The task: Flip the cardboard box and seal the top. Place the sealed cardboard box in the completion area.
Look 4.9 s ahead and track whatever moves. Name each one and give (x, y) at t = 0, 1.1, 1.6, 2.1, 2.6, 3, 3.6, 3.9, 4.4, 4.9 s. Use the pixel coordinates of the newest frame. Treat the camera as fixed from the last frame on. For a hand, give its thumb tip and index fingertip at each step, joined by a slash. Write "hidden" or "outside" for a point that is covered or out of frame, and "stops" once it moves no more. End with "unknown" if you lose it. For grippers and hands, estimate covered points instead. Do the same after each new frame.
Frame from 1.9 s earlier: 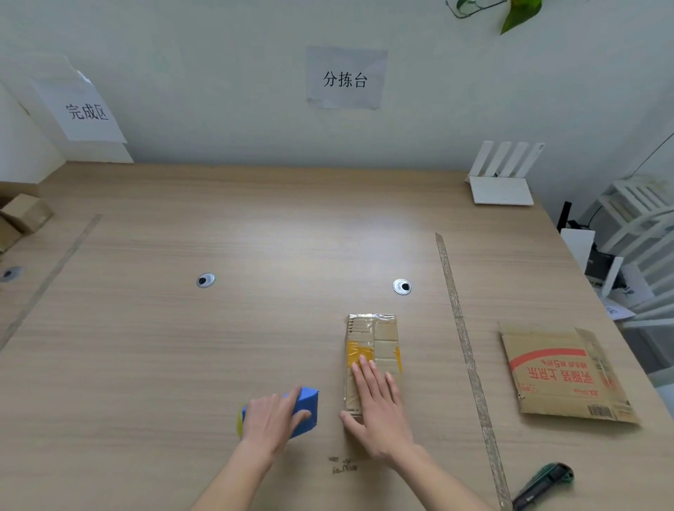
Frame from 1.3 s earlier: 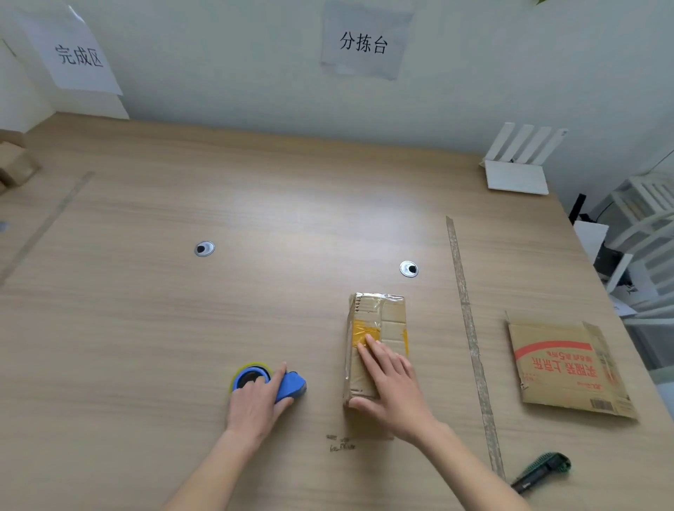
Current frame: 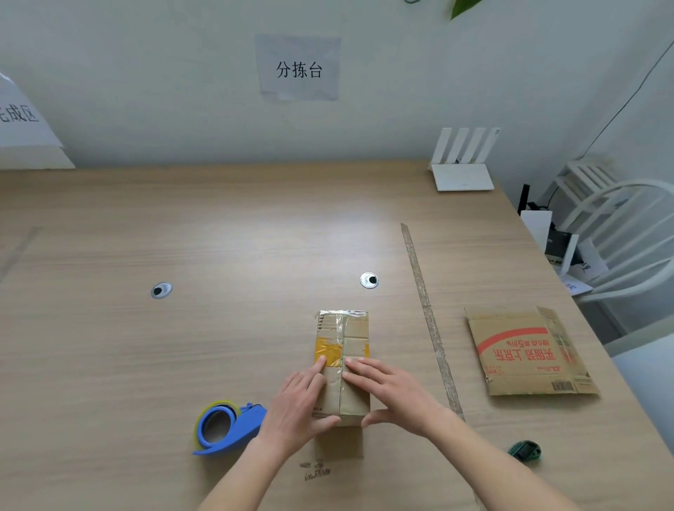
cardboard box with yellow tape and white label: (342, 367) (354, 215) (355, 148) (244, 172) outside outside outside outside outside outside
left hand: (341, 423)/(325, 391) (322, 228)/(324, 235) (350, 189)/(281, 158) (243, 237)/(147, 172) outside outside outside outside outside outside
right hand: (360, 422)/(346, 368) (390, 209)/(391, 222) (447, 174)/(450, 108) (290, 187)/(324, 109) outside outside outside outside outside outside

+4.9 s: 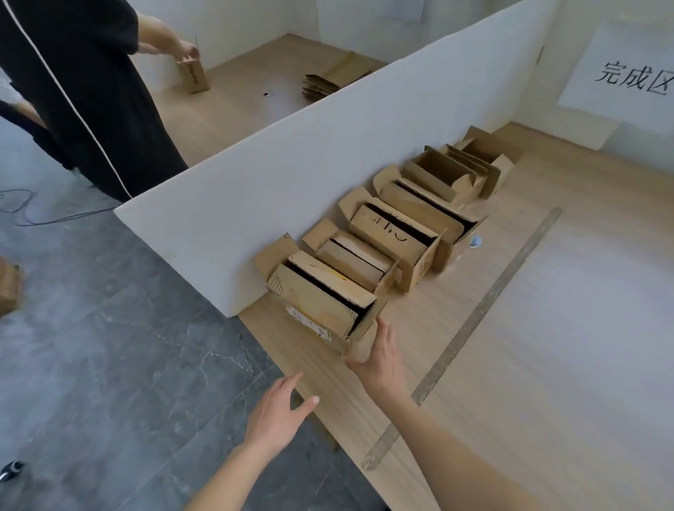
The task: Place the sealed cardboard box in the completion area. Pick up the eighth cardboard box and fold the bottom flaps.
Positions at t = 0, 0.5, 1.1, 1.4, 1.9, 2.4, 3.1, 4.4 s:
left hand: (318, 393)/(302, 365) (356, 386)/(337, 345) unknown
right hand: (343, 358)/(375, 313) (396, 375)/(430, 328) unknown

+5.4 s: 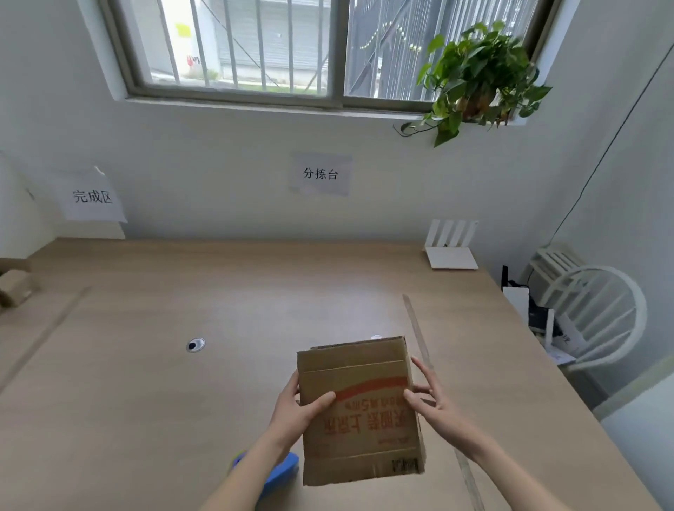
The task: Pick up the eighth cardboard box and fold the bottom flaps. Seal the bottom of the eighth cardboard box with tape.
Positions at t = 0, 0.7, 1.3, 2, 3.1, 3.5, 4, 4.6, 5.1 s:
blue tape dispenser: (269, 472) (269, 472) (269, 472) (269, 472) (264, 462) (331, 436) (356, 457) (355, 461) (355, 465)
cardboard box with red print: (359, 411) (367, 450) (378, 452) (369, 464) (346, 467) (355, 478) (413, 482) (441, 473) (441, 473)
left hand: (337, 395)/(322, 368) (352, 479)/(339, 419) (352, 472)/(341, 421) (340, 458)/(331, 435) (261, 462)/(260, 429) (335, 431)/(342, 403) (369, 450)/(377, 428) (370, 457)/(377, 429) (372, 456)/(374, 428)
right hand: (404, 390)/(410, 356) (399, 463)/(407, 422) (403, 458)/(398, 451) (389, 452)/(381, 428) (378, 476)/(371, 440) (384, 481)/(372, 448) (382, 454)/(372, 444) (382, 456)/(377, 450) (427, 458)/(423, 460)

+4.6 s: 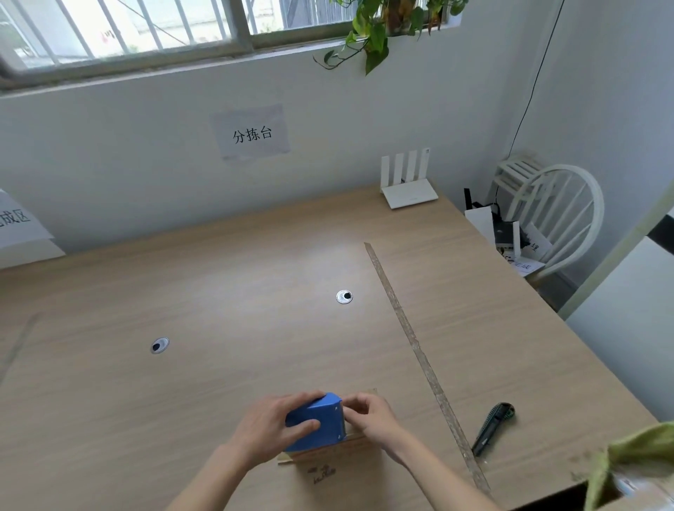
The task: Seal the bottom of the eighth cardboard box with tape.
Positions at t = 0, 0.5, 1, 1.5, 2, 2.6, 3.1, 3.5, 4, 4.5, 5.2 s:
blue tape dispenser: (311, 422) (314, 424) (316, 421) (318, 415) (311, 418) (226, 447) (228, 448) (221, 472) (208, 460) (211, 474) (211, 474)
cardboard box with red print: (337, 445) (337, 445) (337, 445) (351, 418) (325, 435) (290, 431) (287, 433) (292, 430) (293, 430) (299, 433) (325, 409)
left hand: (320, 417)/(326, 387) (324, 414)/(328, 386) (330, 409)/(331, 384) (330, 405)/(330, 382) (324, 404)/(325, 381) (244, 429)/(248, 413) (246, 430)/(250, 415) (236, 457)/(238, 441) (216, 489)/(217, 445) (282, 425)/(275, 416) (307, 420)/(294, 395)
right hand: (343, 409)/(338, 404) (390, 398)/(387, 401) (391, 407)/(390, 409) (381, 426)/(402, 403) (341, 444)/(338, 387) (340, 442)/(337, 388) (339, 442)/(336, 388) (340, 444)/(337, 388) (340, 445)/(337, 391) (340, 445)/(338, 390) (334, 408)/(362, 385)

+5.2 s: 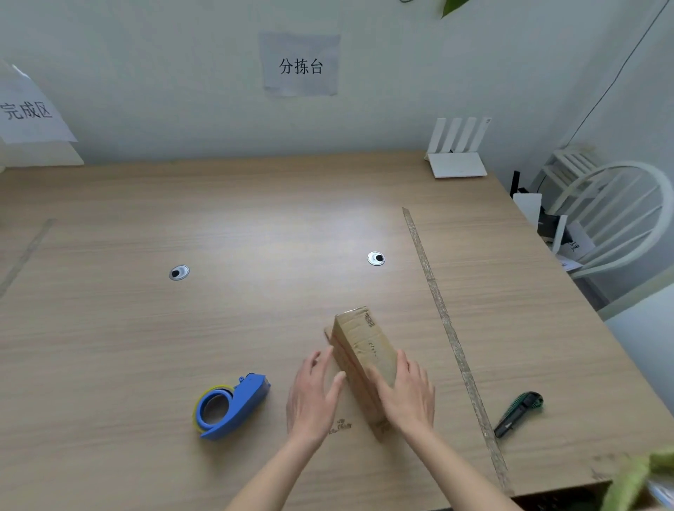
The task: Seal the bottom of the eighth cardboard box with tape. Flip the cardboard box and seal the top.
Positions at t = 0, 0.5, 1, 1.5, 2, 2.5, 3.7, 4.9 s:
blue tape dispenser: (230, 407) (230, 407) (232, 402) (245, 378) (276, 302) (286, 282) (337, 283) (336, 264)
left hand: (340, 371)/(328, 345) (351, 370)/(347, 340) (265, 396)/(246, 369) (249, 377)/(241, 351) (286, 302)/(281, 258) (297, 283)/(298, 231) (352, 287)/(359, 232) (351, 285)/(355, 237)
right hand: (371, 365)/(398, 348) (370, 385)/(366, 355) (372, 373)/(370, 347) (369, 363)/(367, 335) (322, 283)/(300, 275) (325, 259)/(305, 249) (365, 248)/(354, 256) (380, 245)/(375, 239)

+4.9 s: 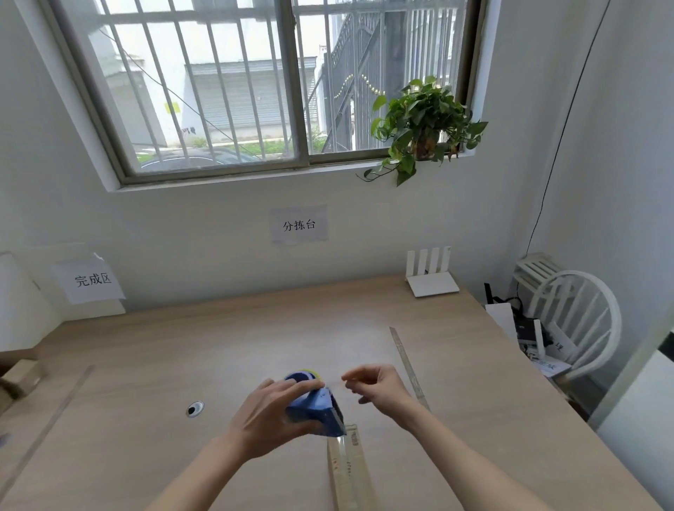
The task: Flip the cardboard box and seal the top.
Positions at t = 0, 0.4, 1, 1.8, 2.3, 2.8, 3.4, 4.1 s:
blue tape dispenser: (312, 405) (314, 410) (311, 423) (306, 431) (298, 436) (289, 480) outside outside
left hand: (321, 422)/(323, 384) (319, 438)/(323, 405) (321, 451)/(323, 420) (313, 459)/(313, 427) (305, 469)/(307, 431) (305, 467)/(307, 442) outside/(318, 509) outside/(320, 510)
right hand: (346, 384)/(342, 380) (350, 389)/(348, 385) (340, 400)/(335, 396) (339, 425)/(336, 423) (349, 449)/(344, 445) (357, 465)/(359, 463) outside outside

